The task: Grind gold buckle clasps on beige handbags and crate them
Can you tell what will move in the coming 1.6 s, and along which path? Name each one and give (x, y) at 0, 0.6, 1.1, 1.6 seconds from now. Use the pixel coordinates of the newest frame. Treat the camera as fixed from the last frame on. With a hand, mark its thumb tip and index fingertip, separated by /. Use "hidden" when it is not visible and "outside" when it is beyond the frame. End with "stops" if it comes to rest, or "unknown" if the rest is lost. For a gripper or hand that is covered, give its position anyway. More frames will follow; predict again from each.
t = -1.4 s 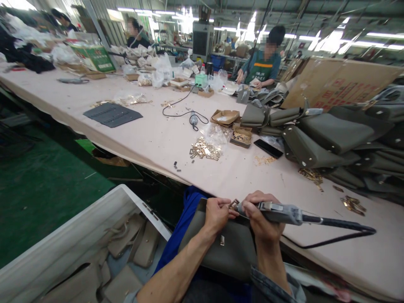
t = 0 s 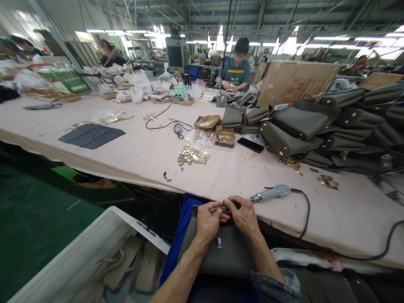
dark olive handbag: (220, 247) (220, 248) (220, 249) (256, 296)
left hand: (225, 208)/(224, 204) (225, 208)/(224, 206) (225, 204)/(225, 206) (260, 237)/(251, 225)
right hand: (227, 200)/(226, 203) (232, 211)/(231, 208) (240, 228)/(242, 217) (277, 276)/(275, 265)

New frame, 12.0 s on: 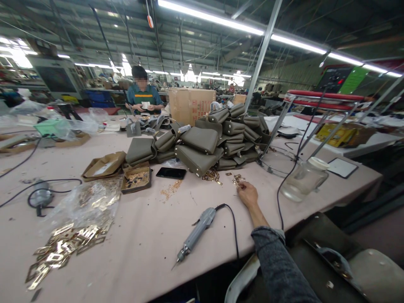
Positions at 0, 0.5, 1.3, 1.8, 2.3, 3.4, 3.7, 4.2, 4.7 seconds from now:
small gold buckle clasp: (239, 183) (242, 184) outside outside outside outside outside outside outside
right hand: (240, 188)/(238, 185) (241, 184)/(242, 182) outside outside outside outside outside outside outside

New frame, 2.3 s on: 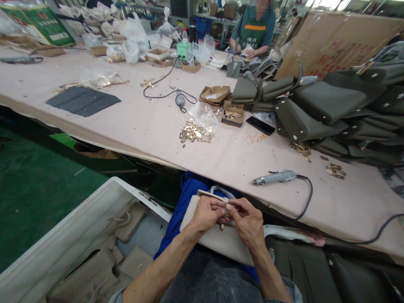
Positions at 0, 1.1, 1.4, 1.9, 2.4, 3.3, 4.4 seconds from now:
small gold buckle clasp: (228, 210) (228, 211) (227, 212) (227, 214) (228, 215) (225, 217) (225, 220)
right hand: (229, 206)/(228, 203) (231, 209)/(230, 208) (228, 214)/(227, 217) (227, 216)/(227, 222) (229, 215)/(229, 220) (226, 217)/(226, 222) (225, 221)/(229, 222)

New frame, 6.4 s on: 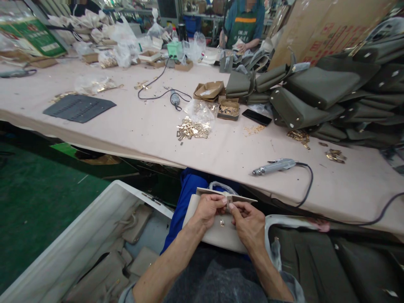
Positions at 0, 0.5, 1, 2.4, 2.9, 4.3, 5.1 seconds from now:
right hand: (230, 204)/(230, 205) (229, 205)/(230, 207) (229, 205)/(230, 208) (224, 210)/(229, 214) (225, 212)/(231, 212) (225, 211)/(228, 208) (226, 214)/(229, 216)

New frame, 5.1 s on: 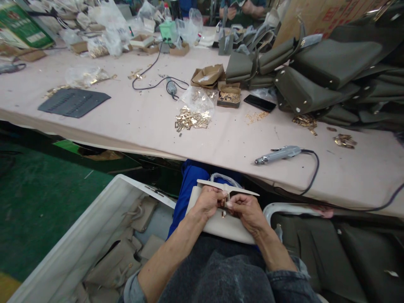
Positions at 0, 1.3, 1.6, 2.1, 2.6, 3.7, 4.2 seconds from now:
small gold buckle clasp: (227, 202) (224, 197) (226, 186) (229, 181) stops
right hand: (227, 204)/(231, 205) (230, 203)/(222, 198) (231, 183)/(228, 186) (231, 171)/(231, 178) (230, 174)/(229, 177) stops

